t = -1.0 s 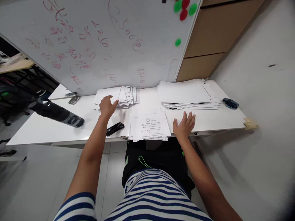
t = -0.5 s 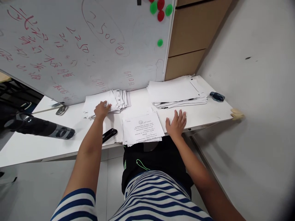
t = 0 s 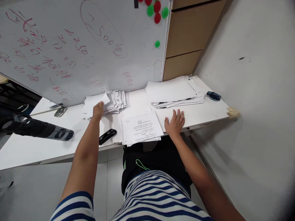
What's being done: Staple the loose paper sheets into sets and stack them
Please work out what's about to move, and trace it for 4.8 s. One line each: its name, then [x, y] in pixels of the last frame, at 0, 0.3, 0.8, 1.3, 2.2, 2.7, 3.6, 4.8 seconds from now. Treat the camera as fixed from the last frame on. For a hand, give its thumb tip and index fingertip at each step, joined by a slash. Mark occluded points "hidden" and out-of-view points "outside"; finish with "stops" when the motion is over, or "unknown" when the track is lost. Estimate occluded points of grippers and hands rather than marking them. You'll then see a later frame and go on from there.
blank white paper set: [97, 101] [114, 106] [136, 134] [137, 135] [141, 125] [140, 120] [143, 130] [133, 134]
left hand: [102, 101]/[104, 104] [112, 114]/[110, 108] [150, 144]/[150, 135] [138, 144]/[136, 134] [131, 131]/[131, 126] [133, 126]/[134, 126] [110, 138]/[105, 131] [113, 140]/[111, 136]
right hand: [167, 118]/[174, 109] [165, 118]/[170, 110] [152, 130]/[151, 126] [152, 133]/[149, 129] [151, 127]/[152, 124] [149, 126]/[148, 124] [153, 132]/[153, 129] [142, 136]/[141, 132]

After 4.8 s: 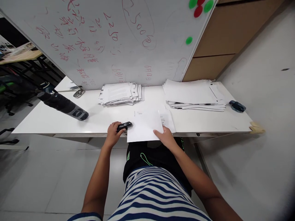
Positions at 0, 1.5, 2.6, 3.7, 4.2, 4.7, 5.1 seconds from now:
blank white paper set: [145, 127] [150, 127] [153, 121] stops
paper set with printed text: [117, 92] [117, 92] [117, 92] [115, 89] [115, 87] [115, 85] [115, 84]
left hand: [124, 128]/[122, 124] [121, 119]/[124, 123] [124, 112]/[121, 110] [118, 93]/[116, 87] [115, 91]/[116, 94] unknown
right hand: [155, 130]/[153, 126] [164, 127]/[161, 129] [183, 120]/[192, 113] [183, 119]/[190, 113] stops

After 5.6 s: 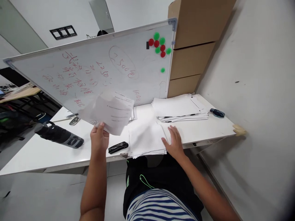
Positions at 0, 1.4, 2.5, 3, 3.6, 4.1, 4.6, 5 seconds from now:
paper set with printed text: [110, 113] [146, 143] [148, 136] [146, 135] [150, 145] [147, 150] [139, 151] [138, 151]
left hand: [104, 121]/[105, 118] [136, 143]/[134, 141] [135, 141]/[133, 141] [140, 139]/[138, 136] [137, 144]/[140, 141] [123, 149]/[119, 142] [121, 150]/[119, 145] [122, 135]/[123, 133]
right hand: [164, 137]/[168, 126] [171, 137]/[170, 130] [162, 136]/[160, 134] [156, 137]/[156, 132] [162, 147]/[160, 142] [158, 149]/[157, 145] [149, 150]/[148, 146] [147, 149]/[146, 146]

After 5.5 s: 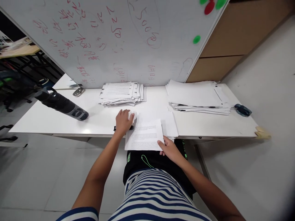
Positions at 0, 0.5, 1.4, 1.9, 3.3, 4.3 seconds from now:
paper set with printed text: [144, 135] [154, 130] [155, 126] stops
paper set with printed tables: [118, 91] [118, 91] [118, 91] [118, 91] [121, 88] [119, 79]
left hand: [131, 114]/[130, 111] [116, 119]/[116, 126] [115, 119]/[116, 125] [119, 118]/[115, 115] [125, 94]/[120, 92] [115, 88]/[119, 89]
right hand: [157, 140]/[154, 138] [167, 135]/[165, 136] [168, 132]/[172, 125] [185, 122]/[193, 113] [184, 121]/[191, 114] [184, 121]/[189, 115]

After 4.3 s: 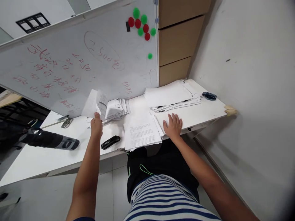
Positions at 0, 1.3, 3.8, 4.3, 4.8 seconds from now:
paper set with printed tables: [95, 105] [137, 127] [143, 135] [139, 138] [132, 144]
left hand: [95, 113]/[100, 111] [129, 135]/[130, 130] unknown
right hand: [165, 121]/[168, 115] [149, 130]/[150, 127] [154, 137]/[154, 133] [150, 139]/[149, 134] [144, 145]/[143, 140]

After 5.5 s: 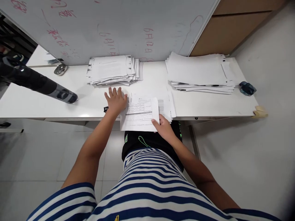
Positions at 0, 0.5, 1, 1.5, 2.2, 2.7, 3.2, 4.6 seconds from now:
paper set with printed tables: [140, 114] [139, 115] [159, 109] [157, 104] [154, 105] stops
left hand: [126, 95]/[121, 89] [112, 104]/[115, 100] [112, 106]/[115, 105] [112, 106]/[115, 106] [112, 105]/[115, 105] [118, 80]/[114, 72] [119, 75]/[117, 70] unknown
right hand: [152, 119]/[150, 117] [154, 121]/[152, 120] [177, 116]/[175, 119] [170, 112]/[170, 110] [183, 104]/[189, 96] stops

